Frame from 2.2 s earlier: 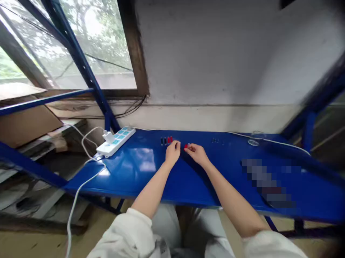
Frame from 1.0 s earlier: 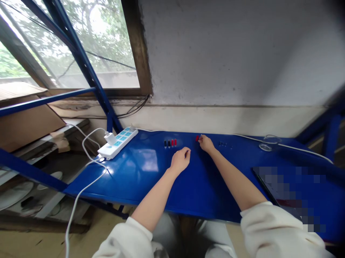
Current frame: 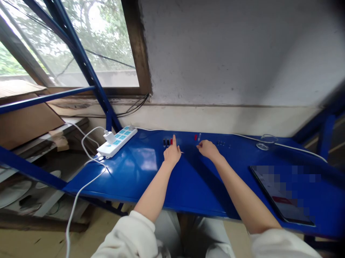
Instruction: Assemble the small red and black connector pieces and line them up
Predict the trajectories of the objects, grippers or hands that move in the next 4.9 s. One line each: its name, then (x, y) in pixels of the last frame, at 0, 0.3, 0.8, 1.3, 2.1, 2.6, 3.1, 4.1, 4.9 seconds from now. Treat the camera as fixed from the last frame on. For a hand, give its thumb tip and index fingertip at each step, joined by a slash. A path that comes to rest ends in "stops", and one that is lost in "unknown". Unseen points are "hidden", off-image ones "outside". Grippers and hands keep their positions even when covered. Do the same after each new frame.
small red connector: (175, 142) (175, 142) (191, 147) (189, 147) (188, 150) (190, 150) (196, 140) stops
small red connector: (171, 142) (171, 142) (171, 142) (171, 142) (171, 142) (171, 142) (171, 142) (171, 142) (180, 145)
left hand: (179, 147)/(174, 136) (177, 143)/(179, 141) (188, 146)/(189, 145) (186, 144)/(187, 148) (187, 145)/(188, 149) (185, 145)/(188, 148) (187, 149)/(188, 154) (186, 149)/(187, 149) (178, 144)/(179, 142)
right hand: (198, 147)/(198, 147) (193, 150)/(192, 153) (198, 145)/(196, 154) (195, 147)/(193, 152) (189, 151)/(189, 151) (189, 153)/(190, 154) (196, 143)/(197, 143) (196, 142)/(199, 144) (193, 148)/(192, 151)

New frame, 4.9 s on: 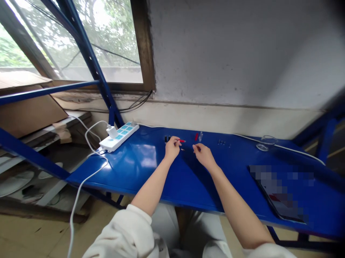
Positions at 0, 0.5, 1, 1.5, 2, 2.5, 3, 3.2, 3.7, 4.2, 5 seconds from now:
small red connector: (182, 142) (192, 145) (189, 145) (190, 147) (190, 148) (197, 143) stops
small black connector: (169, 138) (169, 138) (169, 138) (169, 138) (169, 138) (169, 138) (169, 138) (169, 138) (169, 138) (176, 140) (189, 143)
left hand: (179, 141)/(180, 139) (190, 143)/(190, 143) (183, 139)/(184, 147) (188, 142)/(187, 148) (188, 143)/(188, 146) (186, 145)/(188, 144) (189, 147)/(191, 147) (189, 148)/(191, 147) (189, 148)/(191, 148) (174, 144)/(170, 134) (186, 142)/(188, 142)
right hand: (194, 145)/(193, 148) (198, 142)/(198, 151) (195, 144)/(194, 151) (192, 146)/(192, 147) (187, 152)/(187, 153) (196, 146)/(197, 147) (196, 143)/(197, 144) (196, 143)/(197, 144) (200, 145)/(200, 144) (200, 146)/(204, 146) (195, 141)/(194, 150)

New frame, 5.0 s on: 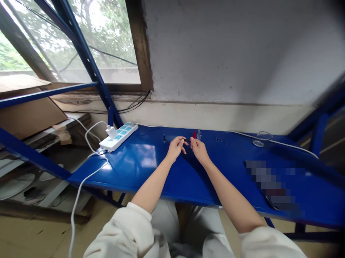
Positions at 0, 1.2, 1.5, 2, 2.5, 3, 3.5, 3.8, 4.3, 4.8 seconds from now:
small black connector: (187, 141) (184, 141) (183, 141) (185, 141) (178, 139) (186, 144) (193, 143) stops
left hand: (184, 140)/(186, 139) (181, 137)/(180, 146) (180, 137)/(180, 145) (183, 137)/(184, 145) (176, 134)/(177, 143) (184, 138)/(183, 144) (185, 141)/(185, 143) (184, 144)/(185, 145) (185, 145)/(186, 146) (171, 140)/(156, 135)
right hand: (192, 139)/(192, 147) (188, 142)/(188, 147) (187, 143)/(186, 143) (189, 139)/(190, 148) (197, 136)/(192, 140) (185, 145)/(184, 146) (191, 146)/(194, 147) (195, 143)/(198, 146) (194, 143)/(196, 145) (197, 143)/(200, 145)

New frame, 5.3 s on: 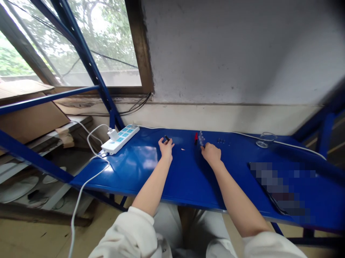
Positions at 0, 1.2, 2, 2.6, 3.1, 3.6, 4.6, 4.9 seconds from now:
small black connector: (167, 140) (187, 141) (189, 141) (188, 142) (186, 142) (185, 142) (197, 146) (198, 146)
left hand: (172, 139)/(164, 138) (186, 141)/(186, 139) (188, 142)/(188, 140) (185, 140)/(185, 143) (181, 138)/(182, 149) (181, 137)/(183, 143) (200, 147)/(198, 148) (200, 149)/(198, 149)
right hand: (203, 147)/(206, 147) (193, 140)/(193, 145) (194, 138)/(195, 147) (193, 139)/(194, 148) (191, 141)/(193, 149) (189, 144)/(188, 144) (204, 148)/(206, 149) (204, 149)/(206, 149)

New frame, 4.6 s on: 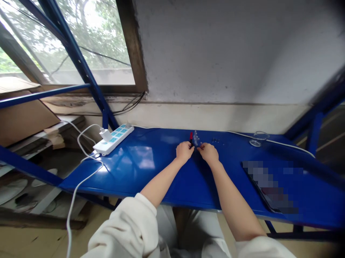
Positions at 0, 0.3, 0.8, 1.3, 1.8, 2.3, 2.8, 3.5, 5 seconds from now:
small black connector: (191, 145) (192, 146) (192, 145) (186, 143) (186, 142) (185, 142) (188, 145) (187, 145) (158, 140)
left hand: (194, 147)/(193, 148) (194, 149)/(192, 149) (191, 151)/(193, 144) (183, 144)/(184, 143) (182, 143)/(182, 143) (181, 142)/(181, 141) (190, 146)/(191, 140) (187, 143)/(188, 142) (160, 143)/(159, 144)
right hand: (198, 148)/(200, 149) (198, 149)/(200, 149) (199, 149)/(200, 149) (195, 150)/(193, 148) (193, 151)/(193, 150) (191, 152)/(191, 152) (191, 149)/(192, 149) (189, 148)/(191, 148) (190, 145)/(189, 147)

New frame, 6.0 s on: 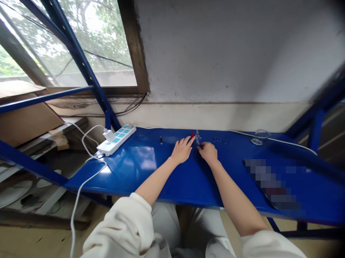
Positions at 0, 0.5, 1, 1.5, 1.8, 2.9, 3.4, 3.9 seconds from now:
small black connector: (191, 141) (190, 142) (190, 142) (188, 141) (190, 141) (193, 144) (187, 146) (169, 141)
left hand: (191, 147)/(195, 138) (189, 144)/(189, 144) (189, 144)/(189, 143) (187, 143)/(188, 141) (187, 143)/(189, 140) (189, 147)/(194, 138) (185, 149)/(188, 150) (152, 139)/(156, 141)
right hand: (199, 147)/(201, 145) (198, 145)/(200, 144) (197, 146)/(198, 147) (196, 148)/(197, 149) (196, 148)/(196, 149) (193, 146)/(195, 146) (188, 149)/(190, 149) (168, 145)/(168, 144)

